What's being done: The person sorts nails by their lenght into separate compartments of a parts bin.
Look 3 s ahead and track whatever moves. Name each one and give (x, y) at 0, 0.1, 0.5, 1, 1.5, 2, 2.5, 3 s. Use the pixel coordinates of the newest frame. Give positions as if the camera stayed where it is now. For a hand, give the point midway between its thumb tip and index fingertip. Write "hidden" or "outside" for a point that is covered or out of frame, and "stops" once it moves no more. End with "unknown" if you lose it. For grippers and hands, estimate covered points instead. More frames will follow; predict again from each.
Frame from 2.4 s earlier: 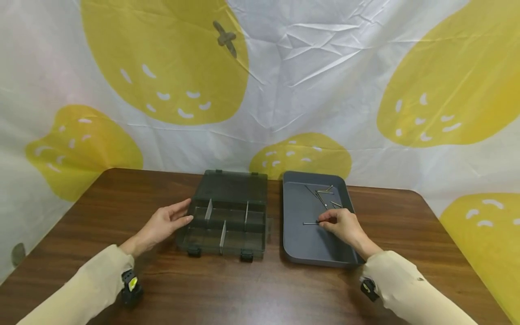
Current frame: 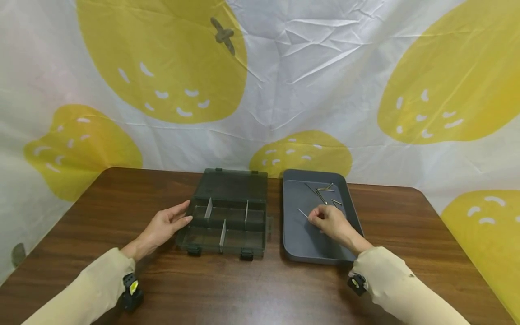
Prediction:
long silver nail: (304, 214) (298, 212) (276, 204) (245, 202) (228, 205) (221, 212) stops
right hand: (310, 217) (304, 214) (284, 207) (255, 206) (239, 207) (232, 211) (231, 214) (237, 208)

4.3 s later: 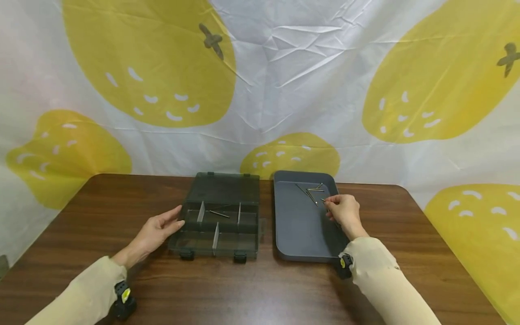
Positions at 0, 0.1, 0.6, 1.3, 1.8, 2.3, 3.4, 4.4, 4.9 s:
long silver nail: (330, 214) (330, 214) (330, 214) (330, 211) (330, 212) (331, 212) (323, 212) (320, 215) (319, 216)
right hand: (325, 200) (326, 200) (329, 200) (329, 200) (329, 201) (328, 202) (323, 208) (318, 212) (317, 214)

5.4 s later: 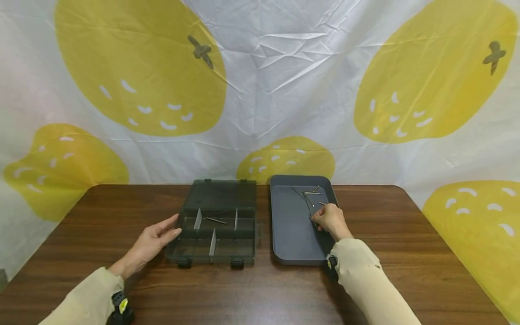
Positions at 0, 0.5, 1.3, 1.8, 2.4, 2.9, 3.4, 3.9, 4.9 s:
long silver nail: (312, 218) (313, 212) (266, 206) (232, 210) (226, 214) (226, 216) (225, 217) hidden hidden
right hand: (315, 218) (314, 215) (268, 203) (236, 206) (231, 211) (230, 213) (231, 212) (262, 192) (313, 194)

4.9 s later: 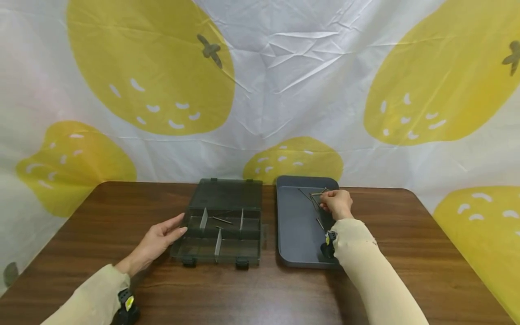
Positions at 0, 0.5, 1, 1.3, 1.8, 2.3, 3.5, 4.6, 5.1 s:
long silver nail: (315, 201) (315, 201) (315, 201) (315, 202) (311, 205) (312, 205) (291, 188) (231, 209) (227, 213)
thin silver nail: (306, 194) (306, 194) (306, 194) (306, 194) (302, 196) (292, 200) (288, 207) stops
right hand: (320, 195) (320, 196) (318, 201) (317, 203) (319, 207) (318, 208) (294, 196) (241, 214) (240, 217)

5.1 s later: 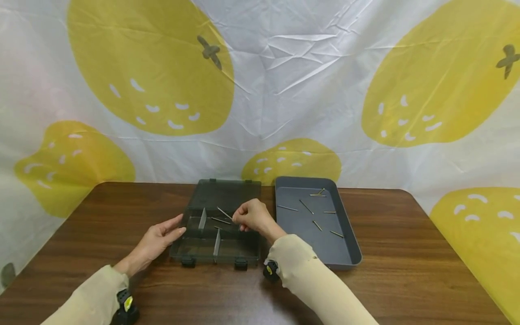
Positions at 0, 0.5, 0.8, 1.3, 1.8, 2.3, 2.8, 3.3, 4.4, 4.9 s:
long silver nail: (226, 214) (219, 224) (223, 227) stops
long silver nail: (306, 207) (306, 207) (306, 207) (306, 207) (306, 207) (306, 207) (306, 207) (306, 207) (306, 199) (276, 191)
right hand: (238, 217) (235, 222) (234, 222) (258, 203) (309, 192) (314, 201) (310, 206) (310, 209) (307, 203) (281, 196)

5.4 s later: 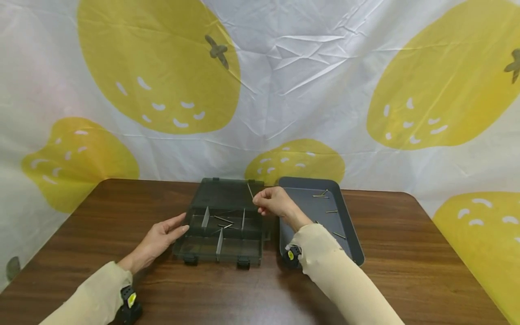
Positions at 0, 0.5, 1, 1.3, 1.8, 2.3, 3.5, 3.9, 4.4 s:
long silver nail: (251, 192) (237, 202) (230, 212) (229, 214) (225, 226) (224, 225) (228, 224) stops
right hand: (258, 199) (245, 208) (240, 215) (238, 218) (237, 221) (237, 223) (300, 200) (299, 207) (299, 208)

